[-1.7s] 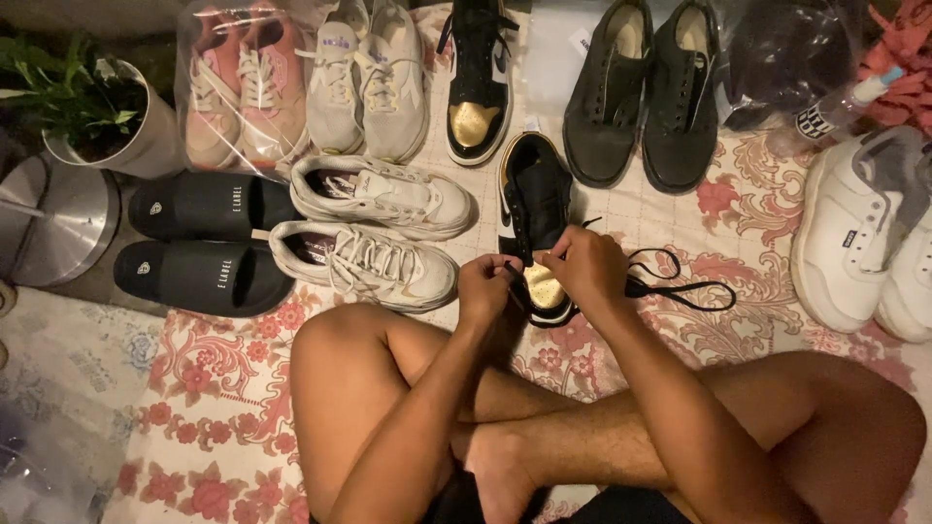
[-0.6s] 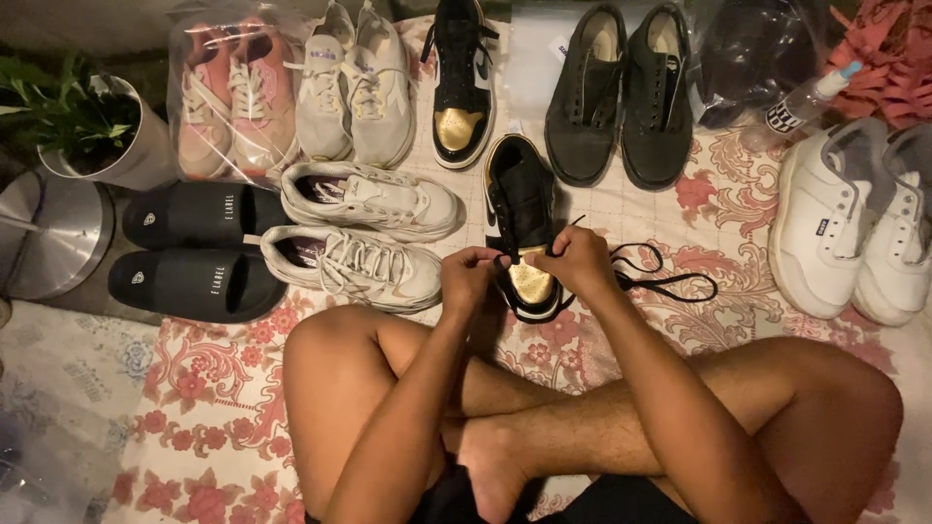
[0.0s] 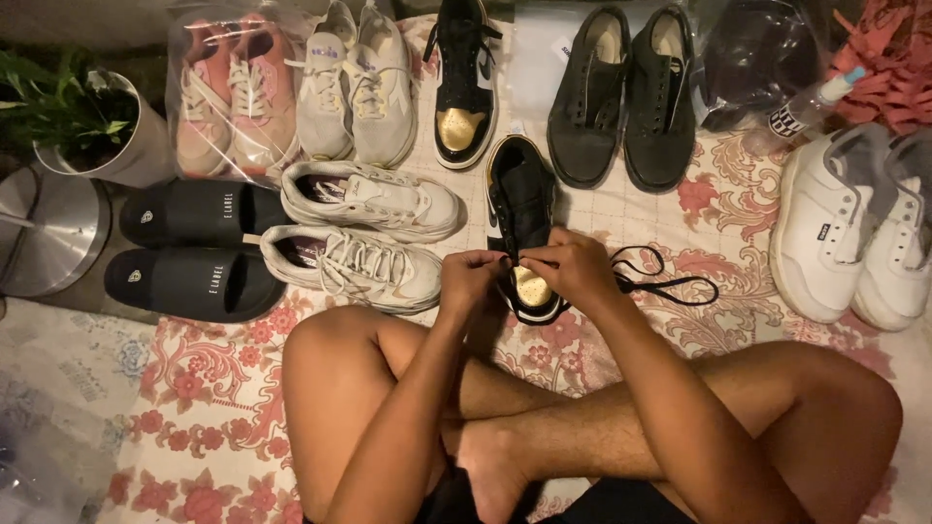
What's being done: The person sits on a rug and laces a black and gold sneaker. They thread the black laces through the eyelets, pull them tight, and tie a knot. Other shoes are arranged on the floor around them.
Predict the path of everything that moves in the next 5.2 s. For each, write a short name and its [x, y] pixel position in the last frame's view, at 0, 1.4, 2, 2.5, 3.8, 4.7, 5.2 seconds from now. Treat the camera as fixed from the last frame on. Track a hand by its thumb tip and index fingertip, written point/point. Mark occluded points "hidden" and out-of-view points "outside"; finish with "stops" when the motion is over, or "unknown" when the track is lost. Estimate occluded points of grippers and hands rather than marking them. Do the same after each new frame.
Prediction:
black shoelace: [641, 278] [652, 285] [650, 288] [641, 292] [622, 281] stops
left hand: [508, 263]/[504, 260] [508, 250]/[500, 261] [530, 314]/[511, 307] [533, 294]/[534, 303] [524, 252]/[495, 265] [515, 267]/[502, 280] [497, 273]/[499, 275]
right hand: [529, 264]/[523, 257] [554, 255]/[551, 253] [538, 277]/[543, 267] [537, 348]/[548, 317] [527, 265]/[531, 251] [534, 268]/[543, 260] [531, 273]/[524, 264]

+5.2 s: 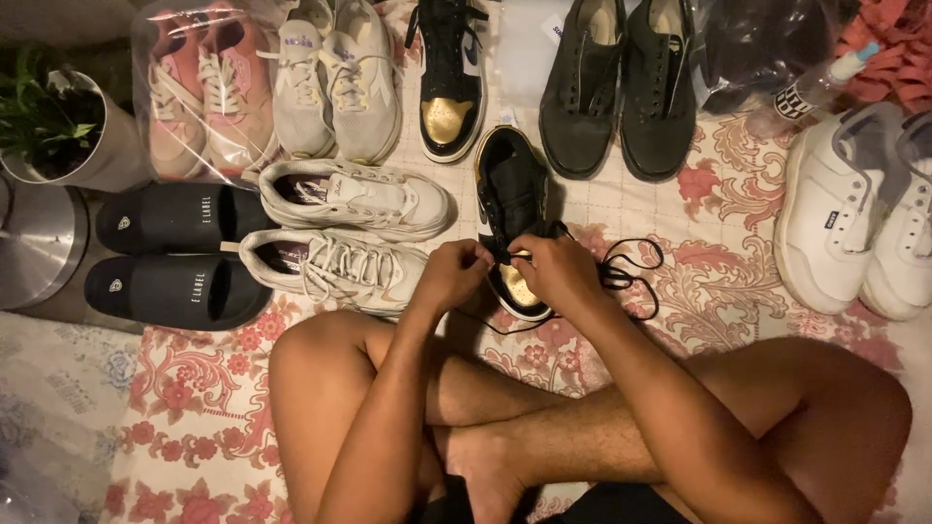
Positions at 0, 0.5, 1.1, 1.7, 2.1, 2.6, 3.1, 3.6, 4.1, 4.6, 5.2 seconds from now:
left hand: [486, 265]/[489, 267] [507, 250]/[487, 263] [495, 249]/[485, 260] [495, 248]/[486, 255] [492, 248]/[488, 256] [488, 251]/[487, 259] [491, 256]/[488, 261] [489, 280]/[503, 243] [494, 265]/[502, 245] [498, 261]/[499, 245] [485, 257]/[495, 243]

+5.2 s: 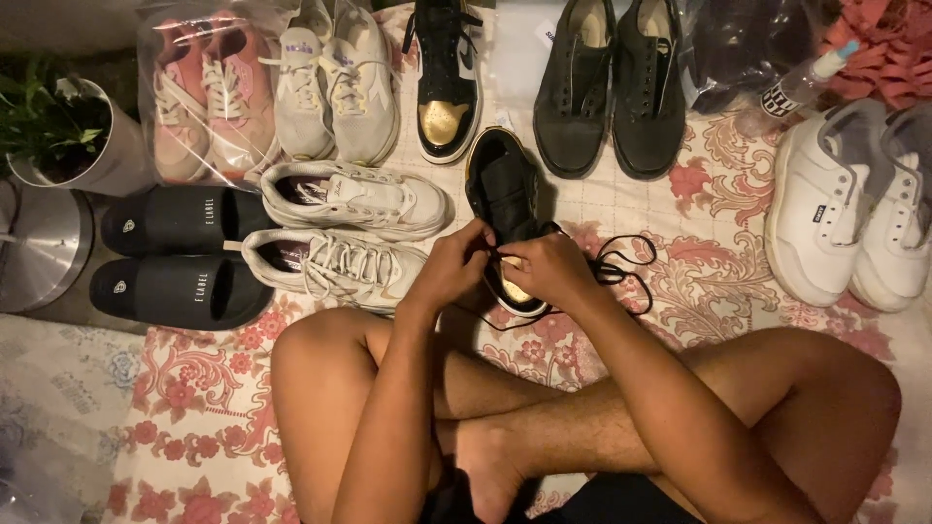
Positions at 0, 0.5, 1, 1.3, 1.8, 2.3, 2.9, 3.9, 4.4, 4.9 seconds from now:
right hand: [504, 266]/[504, 255] [508, 257]/[497, 254] [521, 248]/[515, 244] [530, 248]/[532, 244] [507, 255]/[504, 247] [508, 252]/[520, 256] [522, 251]/[533, 260] [512, 261]/[504, 244] [512, 258]/[499, 246] [528, 245]/[526, 247]

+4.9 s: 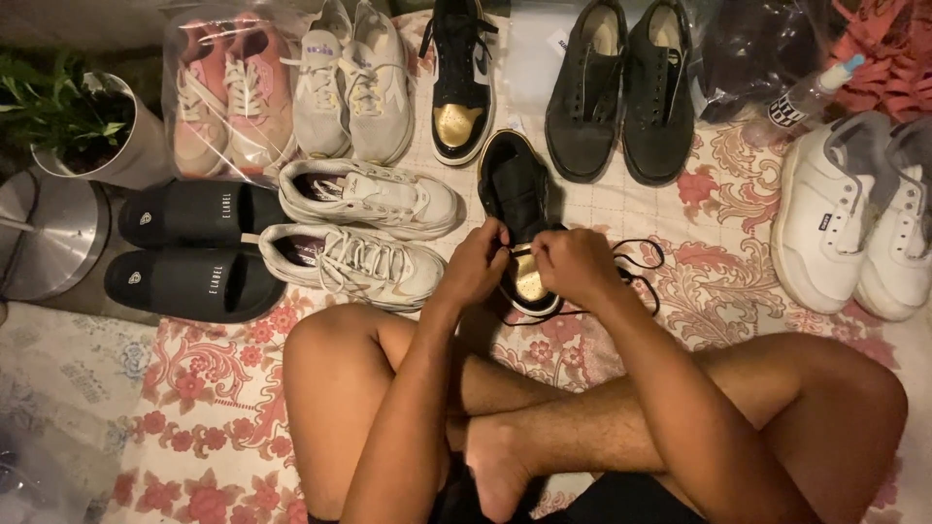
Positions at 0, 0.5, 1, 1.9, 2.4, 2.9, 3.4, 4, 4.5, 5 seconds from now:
black shoelace: [626, 274] [631, 270] [574, 303] [514, 266] [533, 279] [545, 306] [534, 306] [546, 294] [536, 289] [533, 292]
left hand: [506, 251]/[506, 241] [523, 270]/[516, 240] [492, 268]/[488, 240] [326, 237]/[344, 203] [458, 318]/[464, 322] [460, 398]/[507, 386] [518, 268]/[507, 240] [536, 257]/[536, 246] [488, 212]/[495, 220] [464, 197]/[475, 205]
right hand: [541, 251]/[538, 253] [561, 252]/[555, 253] [561, 254]/[558, 250] [599, 246]/[592, 246] [594, 253]/[593, 251] [585, 253]/[586, 247] [584, 251]/[575, 239] [619, 229]/[598, 204] [551, 245]/[571, 249] [545, 237]/[552, 233]

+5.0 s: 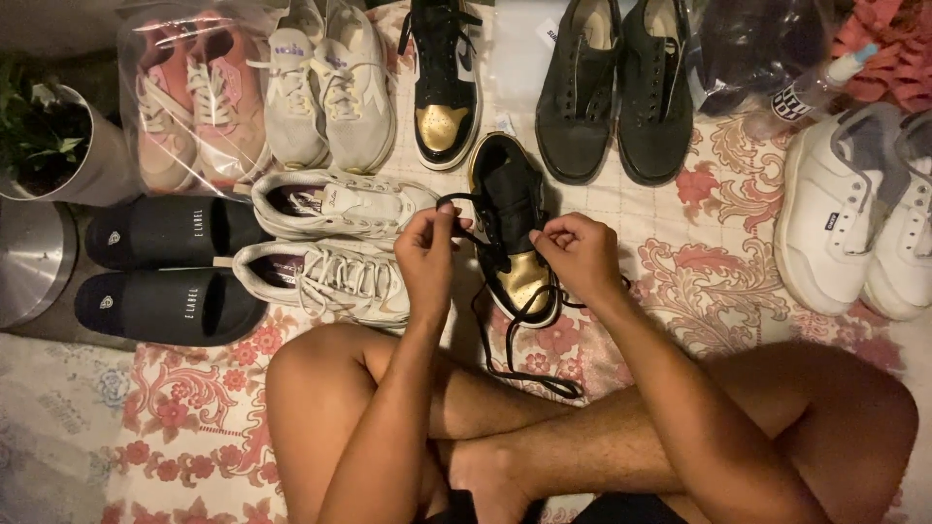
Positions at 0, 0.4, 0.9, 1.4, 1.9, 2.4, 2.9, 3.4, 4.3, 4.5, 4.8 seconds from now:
black shoelace: [524, 303] [525, 303] [516, 331] [520, 312] [520, 311] [520, 309] [519, 311] [517, 310] [489, 328] stops
left hand: [447, 207]/[459, 215] [423, 200]/[442, 209] [545, 259]/[537, 243] [513, 233]/[515, 248] [478, 228]/[480, 244] [465, 210]/[465, 245] [509, 224]/[516, 243] [503, 213]/[512, 240] [499, 218]/[504, 189] [509, 228]/[519, 204] [507, 231]/[512, 187]
right hand: [535, 242]/[542, 237] [560, 197]/[565, 216] [537, 222]/[542, 233] [552, 253]/[563, 245] [546, 273]/[556, 251] [544, 272]/[556, 241] [522, 255]/[510, 225] [513, 245]/[512, 225] [522, 217]/[514, 221] [526, 220]/[518, 218] [502, 225]/[505, 213]

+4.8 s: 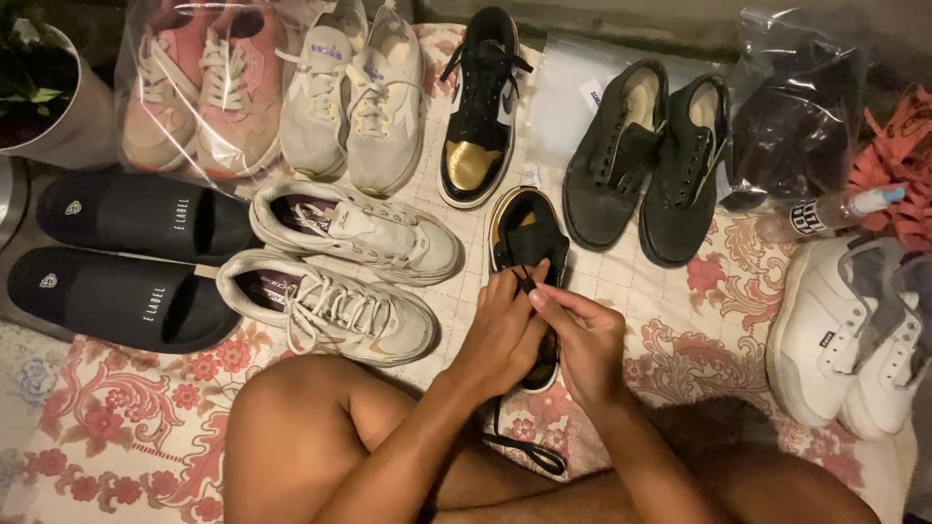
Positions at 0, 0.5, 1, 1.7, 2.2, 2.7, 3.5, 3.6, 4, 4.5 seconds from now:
black shoelace: [502, 408] [528, 374] [525, 374] [523, 376] [523, 375] [522, 375] [516, 373] stops
left hand: [539, 309]/[552, 262] [522, 280]/[532, 273] [530, 283]/[533, 273] [535, 293]/[538, 287] [538, 292]/[540, 284] [530, 283]/[531, 276] [480, 249]/[491, 246] [481, 252]/[490, 252] [459, 250]/[472, 249] [447, 244]/[458, 241]
right hand: [532, 297]/[535, 283] [544, 294]/[544, 284] [543, 300]/[543, 295] [546, 302]/[538, 306] [554, 295]/[542, 297] [542, 301]/[532, 314] [541, 306]/[530, 321] [539, 309]/[528, 322] [525, 313]/[516, 322] [519, 315]/[515, 320]

